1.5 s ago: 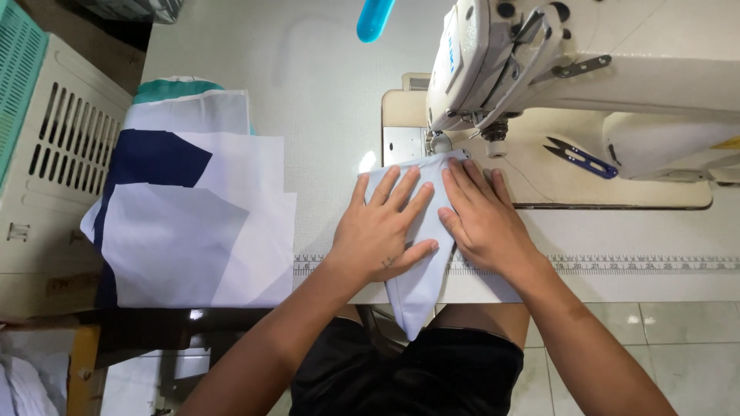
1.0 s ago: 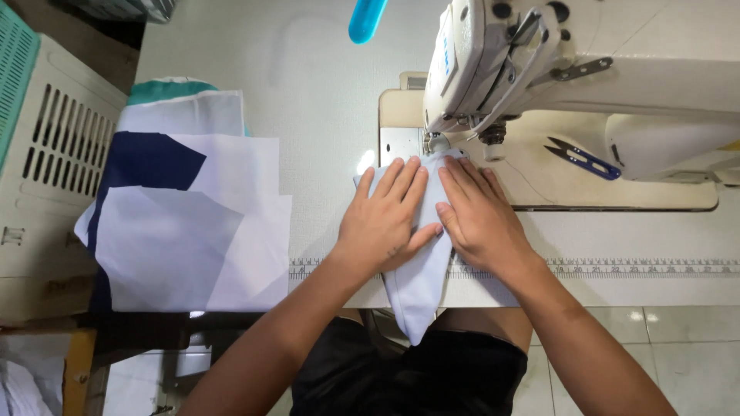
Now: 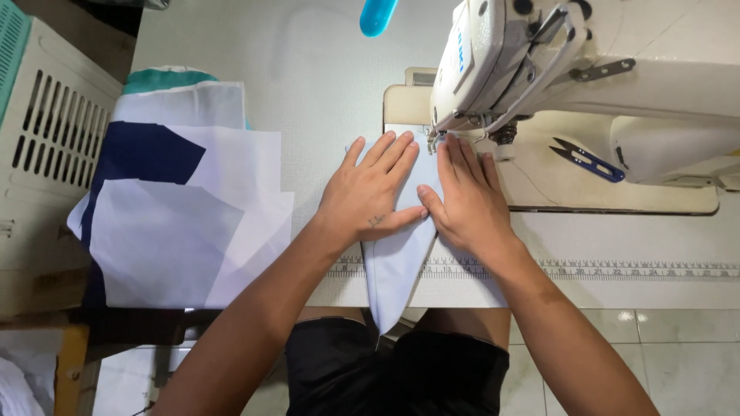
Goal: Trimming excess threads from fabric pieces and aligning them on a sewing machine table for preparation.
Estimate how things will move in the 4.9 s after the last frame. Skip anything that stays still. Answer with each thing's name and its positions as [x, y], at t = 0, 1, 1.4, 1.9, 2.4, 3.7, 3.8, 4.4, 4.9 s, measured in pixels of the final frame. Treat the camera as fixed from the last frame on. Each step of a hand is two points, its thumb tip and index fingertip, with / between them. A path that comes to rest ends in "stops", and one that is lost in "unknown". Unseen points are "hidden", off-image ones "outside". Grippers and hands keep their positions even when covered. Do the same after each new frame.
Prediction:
light blue triangular fabric piece: [405, 231] [405, 233] [414, 206] [419, 168] [422, 169] [410, 84] [413, 75] [376, 66] [300, 93]
left hand: [429, 209]/[415, 146] [435, 220]/[420, 148] [438, 210]/[412, 138] [441, 192]/[401, 113] [441, 200]/[406, 127] [416, 91]/[401, 53] [409, 85]/[394, 52] [381, 55]/[354, 20] [390, 106]/[384, 73]
right hand: [420, 187]/[443, 145] [422, 186]/[444, 143] [423, 183]/[446, 139] [531, 322]/[539, 323] [423, 265]/[435, 225] [426, 222]/[441, 185] [426, 215]/[440, 181] [440, 214]/[450, 186] [578, 174]/[588, 147]

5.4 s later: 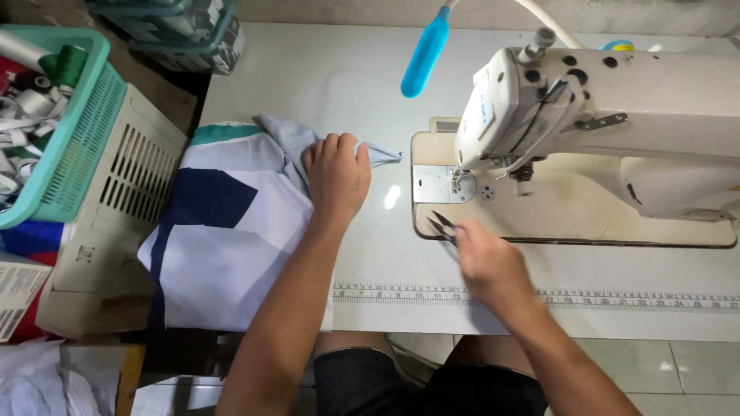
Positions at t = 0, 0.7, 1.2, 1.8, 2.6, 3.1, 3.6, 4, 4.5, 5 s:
light blue triangular fabric piece: [305, 150] [284, 155] [330, 148] [337, 145] [414, 317] [456, 303] [453, 296] [460, 301] [461, 315] [495, 362]
dark blue thread snips: [456, 233] [395, 176] [457, 284] [562, 257] [575, 259] stops
left hand: [362, 150]/[354, 151] [341, 141]/[334, 145] [435, 166]/[430, 171] [371, 184]/[371, 166] [386, 300]/[368, 252] [414, 354]/[425, 304] [402, 358]/[421, 328] [408, 356]/[428, 328] [412, 340]/[425, 338] [446, 290]/[455, 256]
right hand: [461, 236]/[460, 230] [395, 194]/[398, 169] [455, 299]/[457, 265] [561, 271]/[561, 248] [438, 303]/[428, 286] [485, 309]/[494, 267] [490, 326]/[489, 299] [520, 375]/[512, 361] [503, 370]/[506, 379] [562, 336]/[564, 260]

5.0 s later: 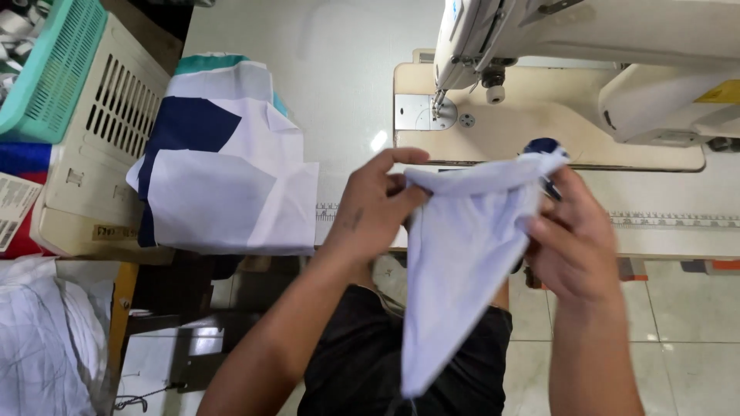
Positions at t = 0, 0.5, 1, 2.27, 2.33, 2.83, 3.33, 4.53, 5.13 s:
light blue triangular fabric piece: [462, 248] [444, 192] [443, 190] [466, 188] [466, 188] [466, 188] [460, 210] [463, 209] [442, 183]
dark blue thread snips: [553, 192] [553, 192] [553, 192] [553, 192] [553, 192] [579, 174] [594, 180] [570, 167] [624, 184]
left hand: [420, 190]/[430, 161] [416, 183]/[405, 161] [402, 146]/[404, 140] [434, 171]/[437, 161] [429, 172]/[432, 162] [510, 167]/[512, 157] [529, 155]/[530, 141] [527, 153]/[502, 167] [422, 141]/[429, 132]
right hand: [526, 224]/[533, 159] [467, 195]/[479, 175] [478, 135]/[480, 128] [582, 153]/[595, 131] [581, 164]/[596, 144] [574, 192]/[585, 187] [592, 186]/[585, 179] [564, 174]/[559, 170] [614, 196]/[603, 195]

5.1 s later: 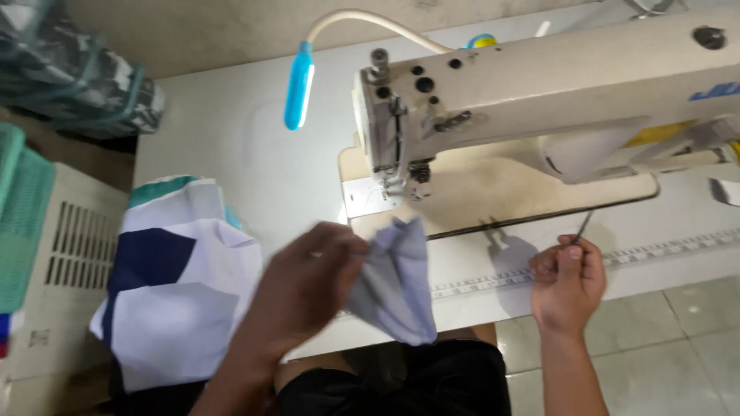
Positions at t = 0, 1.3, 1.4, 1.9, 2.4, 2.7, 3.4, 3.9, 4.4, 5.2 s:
light blue triangular fabric piece: [393, 283] [325, 271] [325, 273] [323, 287] [325, 279] [321, 280] stops
dark blue thread snips: [578, 235] [410, 313] [414, 311] [418, 308] [411, 329] [412, 326] [413, 328] [404, 330] [403, 328] [404, 322]
left hand: [357, 260]/[362, 250] [362, 308]/[362, 300] [369, 313]/[364, 305] [356, 348]/[352, 351] [365, 318]/[364, 321] [341, 321]/[342, 324] [360, 321]/[357, 334] [358, 323]/[359, 328] [355, 326]/[356, 331] [365, 311]/[367, 308]
right hand: [573, 245]/[563, 244] [419, 331]/[422, 307] [421, 327]/[424, 305] [420, 316]/[427, 300] [420, 342]/[422, 325] [418, 339]/[424, 326] [417, 337]/[423, 327] [410, 341]/[416, 327] [411, 335]/[414, 328] [407, 334]/[412, 320]

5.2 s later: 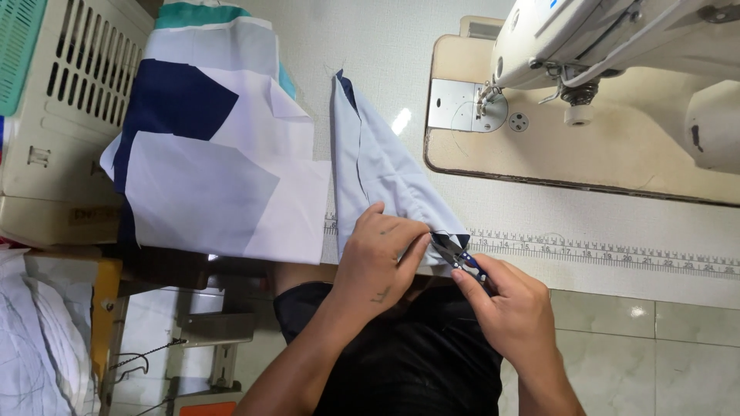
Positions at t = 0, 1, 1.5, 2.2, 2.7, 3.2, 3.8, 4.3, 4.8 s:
light blue triangular fabric piece: [384, 187] [380, 200] [385, 205] [376, 222] [366, 194] [371, 179] [363, 176] [357, 184] [363, 183]
dark blue thread snips: [465, 262] [470, 261] [464, 259] [460, 255] [502, 293] [478, 232] [465, 200] [494, 193] [515, 207]
left hand: [425, 238]/[428, 236] [411, 335]/[417, 338] [372, 274]/[366, 254] [351, 322]/[354, 323] [386, 230]/[400, 225] [435, 179]/[439, 178] [441, 182]/[443, 178] [431, 195]/[434, 196] [440, 208]/[433, 211]
right hand: [458, 274]/[465, 261] [468, 269]/[468, 261] [459, 271]/[467, 257] [453, 269]/[465, 255] [488, 307]/[495, 293] [468, 241]/[480, 219] [456, 205]/[464, 190] [489, 200]/[492, 185] [507, 215]/[513, 197]

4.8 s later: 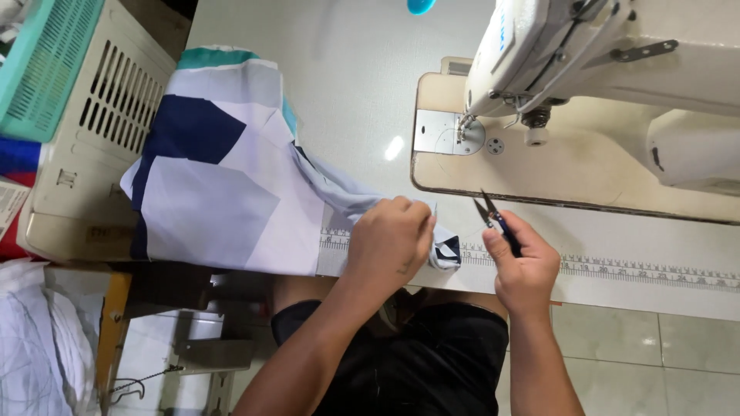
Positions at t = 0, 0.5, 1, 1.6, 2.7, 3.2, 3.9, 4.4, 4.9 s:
light blue triangular fabric piece: [358, 202] [361, 201] [363, 201] [363, 199] [363, 201] [363, 201] [364, 200] [380, 213] [400, 216]
dark blue thread snips: [497, 222] [451, 229] [444, 223] [447, 224] [447, 224] [445, 224] [446, 220] [467, 219] [533, 201]
left hand: [427, 222]/[421, 225] [408, 201]/[407, 210] [410, 206]/[411, 215] [409, 201]/[408, 212] [409, 201]/[409, 213] [409, 204]/[409, 215] [410, 205]/[410, 216] [429, 263]/[427, 269] [390, 208]/[396, 197]
right hand: [490, 229]/[496, 212] [447, 238]/[454, 219] [440, 229]/[444, 214] [445, 229]/[446, 215] [445, 229]/[445, 216] [444, 230]/[443, 215] [442, 228]/[444, 212] [459, 222]/[464, 207] [523, 207]/[542, 193]

